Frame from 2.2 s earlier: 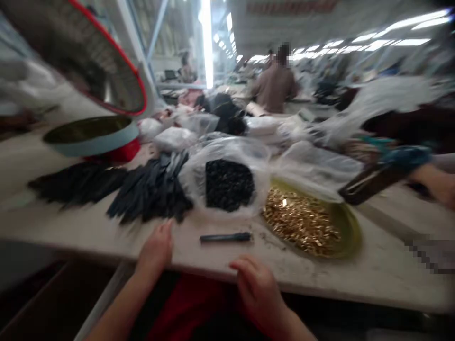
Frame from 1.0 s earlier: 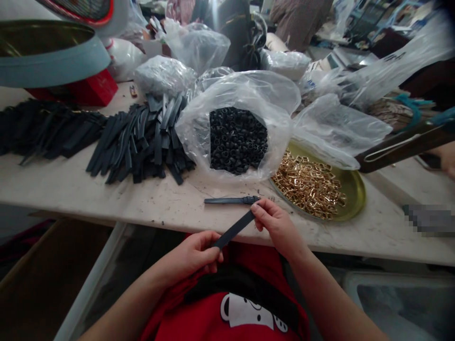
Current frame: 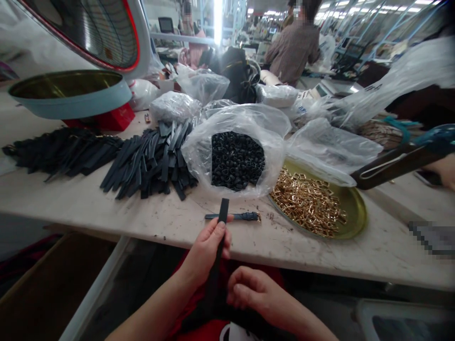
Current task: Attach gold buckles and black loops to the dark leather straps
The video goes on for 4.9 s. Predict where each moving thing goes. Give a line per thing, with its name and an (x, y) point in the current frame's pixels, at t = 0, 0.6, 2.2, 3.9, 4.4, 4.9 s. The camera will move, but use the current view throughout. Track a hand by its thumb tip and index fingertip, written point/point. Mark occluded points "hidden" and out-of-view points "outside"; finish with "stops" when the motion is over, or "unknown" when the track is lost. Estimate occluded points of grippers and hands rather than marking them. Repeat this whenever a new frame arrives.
dark leather strap: (217, 254) (217, 240) (239, 236) hidden (248, 240) (245, 250)
gold buckle: hidden hidden hidden (279, 210) (253, 235) (241, 250)
left hand: (225, 222)/(231, 217) (225, 223)/(230, 211) (242, 241)/(241, 245) unknown
right hand: (236, 280)/(235, 285) (246, 190)/(245, 189) (273, 233)/(268, 232) (284, 210)/(279, 207) (259, 236)/(258, 231) (252, 248)/(250, 252)

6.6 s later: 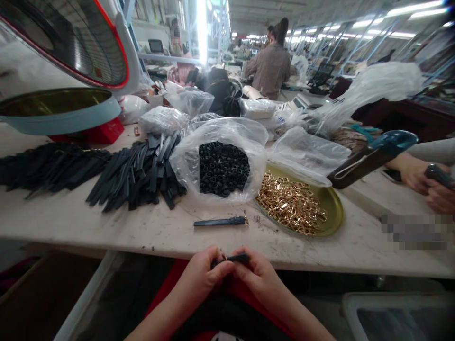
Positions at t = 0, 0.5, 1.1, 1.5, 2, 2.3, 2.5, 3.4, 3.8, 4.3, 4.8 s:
dark leather strap: (229, 260) (215, 228) (224, 227) (223, 234) (224, 243) (223, 247) (223, 247) (226, 252) (232, 261) (235, 266) (234, 280)
gold buckle: (224, 258) hidden hidden hidden hidden (226, 244) (226, 245) (234, 247) (247, 244) (252, 253) hidden
small black loop: hidden hidden (238, 220) (235, 227) (233, 237) (234, 239) (232, 245) (234, 257) (239, 253) (240, 262) hidden
left hand: (231, 264)/(224, 266) (217, 228)/(217, 235) (225, 228)/(226, 237) (226, 235)/(228, 239) (229, 243)/(226, 254) (227, 249)/(233, 242) (225, 251)/(228, 240) (232, 252)/(228, 250) (235, 258)/(235, 258) (237, 274)/(233, 270) (235, 286)/(236, 274)
right hand: (231, 266)/(233, 269) (233, 189)/(229, 187) (240, 223)/(239, 219) (240, 224)/(241, 225) (237, 233)/(236, 233) (236, 236)/(237, 229) (237, 242)/(235, 235) (236, 256)/(236, 251) (244, 246)/(246, 251) (244, 256)/(247, 253) (242, 279)/(237, 283)

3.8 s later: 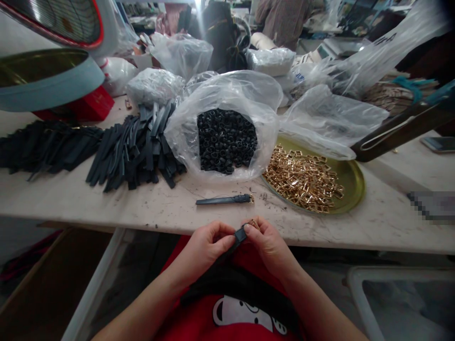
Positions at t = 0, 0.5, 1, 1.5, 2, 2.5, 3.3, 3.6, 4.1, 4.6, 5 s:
dark leather strap: (235, 241) (237, 244) (237, 256) (241, 265) (244, 260) (237, 240) (217, 203) stops
dark leather strap: hidden hidden hidden hidden hidden hidden hidden (152, 149) (192, 195) (228, 221) (230, 225)
gold buckle: (250, 224) (256, 234) hidden hidden hidden (241, 241) hidden hidden hidden hidden (243, 194)
left hand: (237, 238)/(238, 238) (239, 254)/(236, 249) (238, 264)/(239, 252) (239, 274)/(246, 260) (240, 266)/(247, 260) (236, 246)/(236, 256) (162, 151)/(159, 149) (158, 156)/(157, 159) (168, 234)/(175, 218) (219, 233)/(227, 227) (238, 227)/(241, 219)
right hand: (247, 227)/(250, 232) (247, 236)/(251, 233) (245, 258)/(240, 261) (250, 269)/(244, 275) (253, 262)/(249, 265) (247, 242)/(238, 233) (228, 204)/(228, 190) (230, 203)/(229, 190) (221, 204)/(217, 200) (249, 186)/(245, 191) (248, 180)/(243, 181)

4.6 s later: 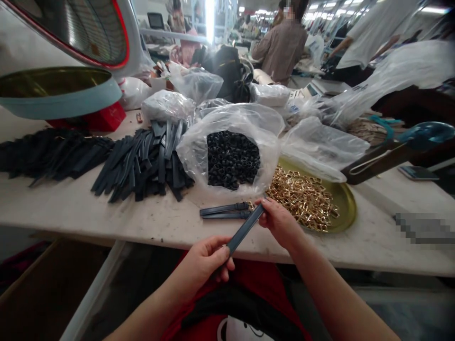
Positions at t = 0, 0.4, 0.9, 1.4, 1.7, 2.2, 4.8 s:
dark leather strap: (240, 235) (241, 240) (235, 220) (219, 227) (217, 225) (233, 216) (248, 225)
small black loop: hidden hidden hidden hidden (243, 179) (250, 202) hidden
left hand: (234, 247)/(238, 241) (251, 242)/(252, 234) (227, 210)/(226, 205) (227, 208)/(227, 211) (224, 214)/(226, 209) (234, 218)/(236, 227) (257, 238)/(252, 234)
right hand: (259, 202)/(254, 207) (257, 197)/(252, 196) (253, 235)/(253, 240) (248, 183)/(246, 185) (244, 180)/(244, 184) (255, 201)/(249, 197) (264, 241)/(259, 237)

